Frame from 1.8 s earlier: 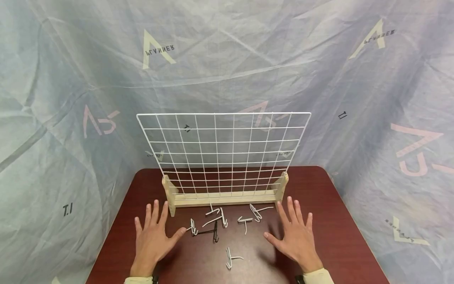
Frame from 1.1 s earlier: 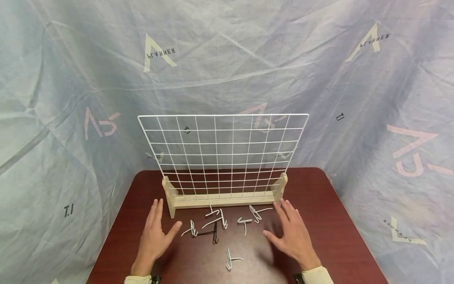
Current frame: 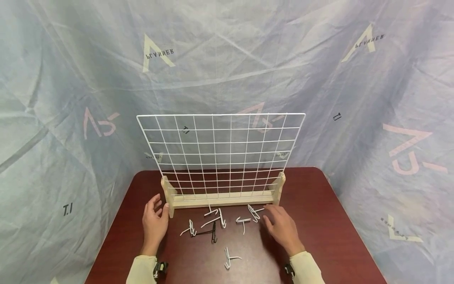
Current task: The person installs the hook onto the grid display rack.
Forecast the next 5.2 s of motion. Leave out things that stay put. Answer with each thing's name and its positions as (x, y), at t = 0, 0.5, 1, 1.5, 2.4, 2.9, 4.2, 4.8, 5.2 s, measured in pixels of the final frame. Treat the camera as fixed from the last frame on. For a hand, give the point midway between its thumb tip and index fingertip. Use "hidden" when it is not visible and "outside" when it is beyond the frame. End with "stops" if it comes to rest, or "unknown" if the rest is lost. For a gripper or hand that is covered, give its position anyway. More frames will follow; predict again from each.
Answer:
long white wire hook: (255, 212) (255, 212) (255, 212) (254, 214) (253, 214) (256, 215) (258, 200) (259, 186) (264, 178)
right hand: (264, 211) (261, 211) (259, 212) (259, 214) (260, 217) (260, 213) (260, 199) (263, 186) (269, 180)

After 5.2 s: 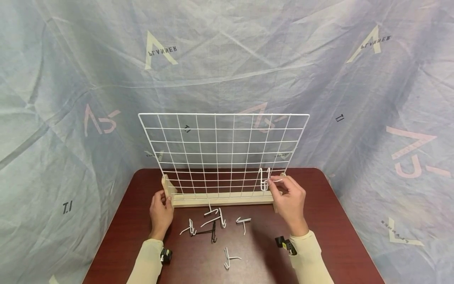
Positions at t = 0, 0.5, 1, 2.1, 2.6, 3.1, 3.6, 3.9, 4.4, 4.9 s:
long white wire hook: (266, 179) (271, 168) (272, 160) (272, 163) stops
right hand: (271, 181) (275, 170) (275, 163) (275, 168) (275, 170) (278, 174) (267, 191) (262, 203) (252, 220) (248, 226)

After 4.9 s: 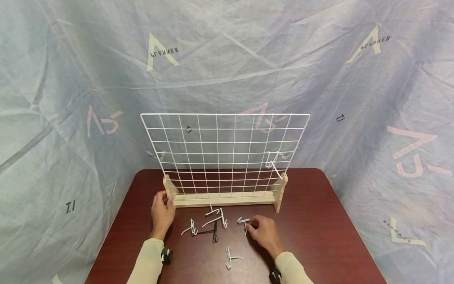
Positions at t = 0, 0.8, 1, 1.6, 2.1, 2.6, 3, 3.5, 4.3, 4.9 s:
short white wire hook: (245, 222) (244, 222) (245, 222) (245, 222) (246, 221) (247, 223) (248, 220) (248, 214) (248, 197) (247, 183)
right hand: (249, 225) (246, 227) (246, 227) (250, 226) (251, 224) (251, 222) (251, 220) (251, 214) (251, 198) (250, 184)

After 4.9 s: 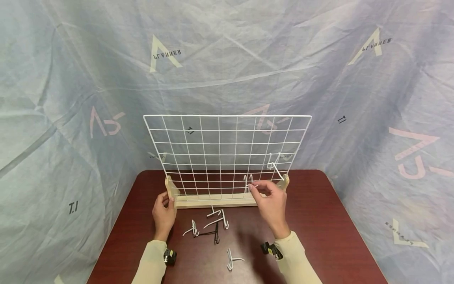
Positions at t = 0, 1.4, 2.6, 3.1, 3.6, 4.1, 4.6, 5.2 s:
short white wire hook: (249, 184) (245, 160) stops
right hand: (252, 185) (245, 162) (248, 172) (249, 182) (243, 196) (237, 217) (233, 235) (233, 249)

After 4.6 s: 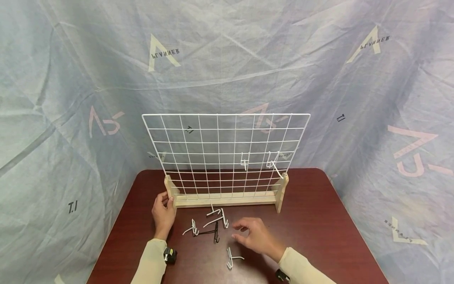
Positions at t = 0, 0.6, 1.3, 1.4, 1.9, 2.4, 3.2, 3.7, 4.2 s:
right hand: (233, 233) (233, 248) (234, 256) (233, 256) (233, 257) (234, 260) (233, 256) (232, 254) (231, 251)

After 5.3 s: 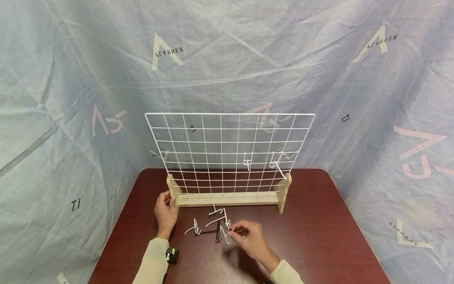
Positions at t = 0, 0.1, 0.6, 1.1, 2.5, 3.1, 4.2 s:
short white wire hook: (227, 234) (227, 230) (226, 217) (224, 204) (218, 179) (215, 165) (217, 159)
right hand: (229, 233) (229, 230) (230, 218) (227, 206) (221, 184) (216, 170) (215, 163)

